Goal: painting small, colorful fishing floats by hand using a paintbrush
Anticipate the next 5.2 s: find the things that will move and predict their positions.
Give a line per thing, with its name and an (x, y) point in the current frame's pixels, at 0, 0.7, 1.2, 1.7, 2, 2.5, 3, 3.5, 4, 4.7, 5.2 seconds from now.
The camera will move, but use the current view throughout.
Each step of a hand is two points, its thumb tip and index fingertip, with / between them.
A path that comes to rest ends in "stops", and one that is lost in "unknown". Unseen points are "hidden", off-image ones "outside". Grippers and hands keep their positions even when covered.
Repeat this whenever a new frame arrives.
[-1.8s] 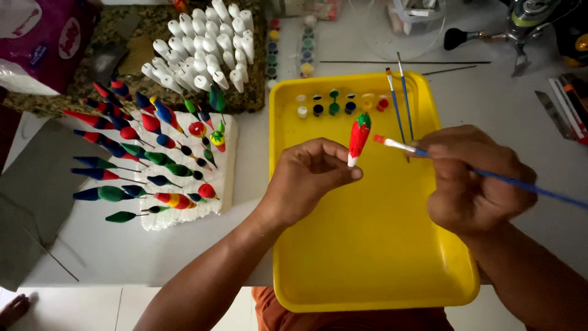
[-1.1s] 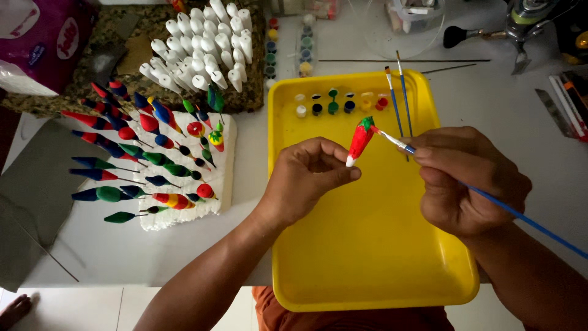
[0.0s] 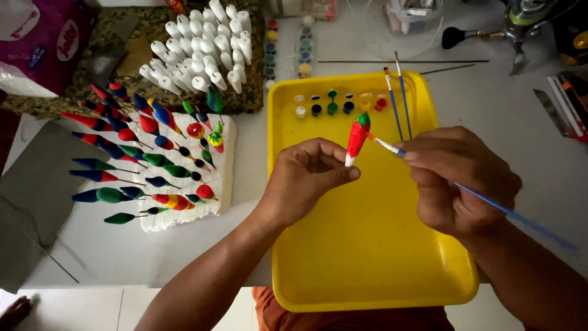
long blue-handled paintbrush: (470, 191) (487, 164) (483, 173) (485, 178) (484, 176) (480, 182) (474, 185) (471, 186) (490, 183) (485, 178) (486, 185)
left hand: (356, 173)/(347, 162) (360, 182)/(357, 167) (359, 179)/(356, 167) (360, 180)/(358, 168) (360, 180)/(358, 166) (360, 180)/(355, 167) (360, 178)/(356, 167) stops
right hand: (420, 161)/(413, 158) (443, 140)/(441, 138) (427, 147)/(420, 145) (433, 158)/(430, 143) (426, 159)/(423, 147) (421, 164)/(417, 150) (412, 163)/(408, 155) (416, 162)/(409, 152) (447, 163)/(437, 153) (439, 162)/(424, 148) (438, 170)/(424, 163)

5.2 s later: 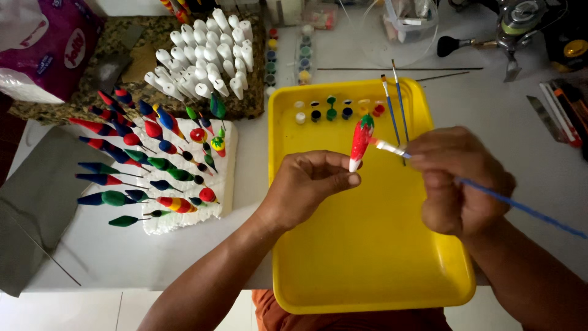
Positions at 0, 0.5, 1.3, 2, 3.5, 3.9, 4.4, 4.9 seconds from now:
red chili-shaped fishing float with green top: (360, 142) (360, 142) (361, 142) (360, 142) (354, 135) (356, 136) (359, 138) (346, 126)
long blue-handled paintbrush: (478, 187) (473, 183) (471, 184) (469, 186) (435, 191) (451, 188) (464, 189) (471, 104)
left hand: (357, 181)/(357, 168) (356, 181)/(357, 168) (356, 181)/(357, 169) (357, 181)/(358, 168) (352, 176)/(353, 163) (355, 178)/(358, 166) (355, 177)/(356, 165) (346, 164)/(348, 155)
right hand: (433, 172)/(419, 166) (435, 168)/(422, 155) (434, 170)/(419, 157) (430, 170)/(418, 161) (396, 178)/(385, 174) (404, 169)/(394, 164) (425, 168)/(420, 159) (448, 98)/(441, 99)

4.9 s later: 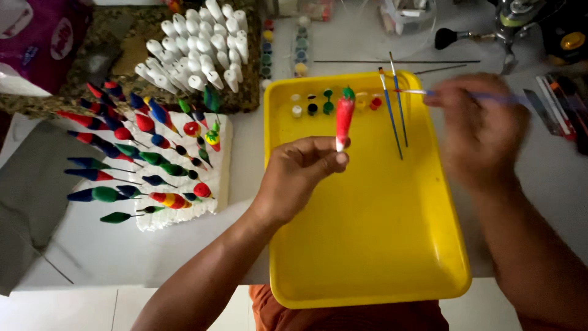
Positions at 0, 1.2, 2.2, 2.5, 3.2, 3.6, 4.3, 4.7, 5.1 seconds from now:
red chili-shaped fishing float with green top: (344, 119) (350, 123) (356, 132) (354, 130) (355, 131) (355, 131) (352, 133) (351, 133) (355, 128)
long blue-handled paintbrush: (470, 96) (400, 85) (463, 183) (453, 191) (474, 173) (464, 180) (442, 192) (445, 193) (455, 145)
left hand: (344, 158)/(345, 148) (347, 162)/(349, 153) (351, 171)/(355, 157) (350, 170)/(354, 157) (350, 171)/(353, 158) (350, 170)/(353, 157) (352, 172)/(350, 160) (352, 172)/(348, 162) (352, 169)/(353, 156)
right hand: (446, 89)/(440, 90) (384, 93)/(390, 89) (419, 159)/(413, 154) (406, 167)/(397, 161) (432, 156)/(423, 144) (422, 163)/(409, 153) (410, 173)/(399, 160) (406, 172)/(397, 162) (405, 146)/(394, 146)

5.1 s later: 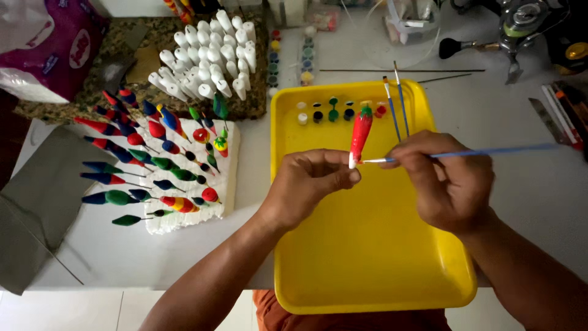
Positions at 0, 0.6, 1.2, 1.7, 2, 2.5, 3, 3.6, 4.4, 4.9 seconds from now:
red chili-shaped fishing float with green top: (359, 136) (358, 135) (361, 138) (355, 134) (356, 135) (355, 136) (359, 137) (355, 134) (347, 125) (350, 128)
long blue-handled paintbrush: (457, 154) (465, 171) (455, 173) (428, 190) (431, 169) (449, 179) (429, 170) (404, 209) (420, 97) (399, 95)
left hand: (356, 176)/(358, 163) (354, 175)/(356, 163) (353, 180)/(349, 165) (350, 178)/(345, 162) (352, 182)/(346, 163) (353, 183)/(346, 163) (355, 185)/(350, 166) (352, 180)/(348, 165) (350, 171)/(340, 160) (351, 171)/(343, 166)
right hand: (407, 154)/(397, 154) (409, 159)/(398, 155) (402, 167)/(390, 159) (384, 181)/(375, 178) (384, 167)/(376, 159) (398, 161)/(390, 156) (381, 169)/(375, 161) (373, 190)/(367, 183) (396, 102)/(397, 98) (384, 102)/(390, 97)

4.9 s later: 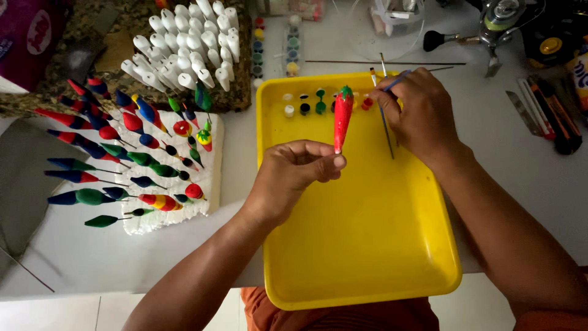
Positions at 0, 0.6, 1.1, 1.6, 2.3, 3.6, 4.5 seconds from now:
long blue-handled paintbrush: (389, 85) (415, 80) (448, 137) (435, 144) (434, 177) (424, 183) (456, 159)
left hand: (343, 162)/(334, 157) (343, 163)/(339, 162) (343, 167)/(343, 161) (345, 167)/(342, 163) (344, 165)/(343, 163) (344, 166)/(338, 165) (343, 160)/(346, 160)
right hand: (374, 92)/(380, 87) (416, 75)/(411, 76) (401, 145)/(387, 143) (389, 151)/(375, 149) (401, 155)/(390, 157) (392, 166)/(385, 157) (408, 149)/(396, 143)

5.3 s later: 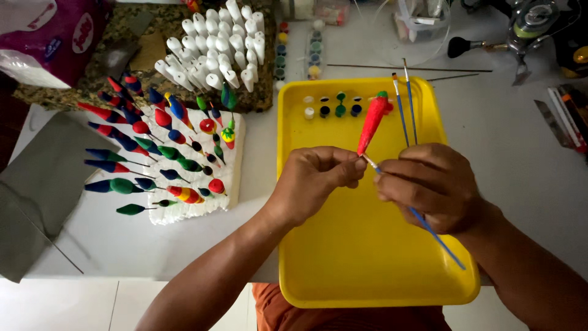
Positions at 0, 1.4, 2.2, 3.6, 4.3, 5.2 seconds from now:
long blue-handled paintbrush: (411, 210) (464, 178) (445, 208) (458, 185) (415, 91) (463, 79)
right hand: (379, 188)/(381, 184) (416, 165)/(409, 159) (406, 189)/(397, 183) (412, 175)/(401, 170) (396, 95)/(399, 93) (440, 84)/(435, 82)

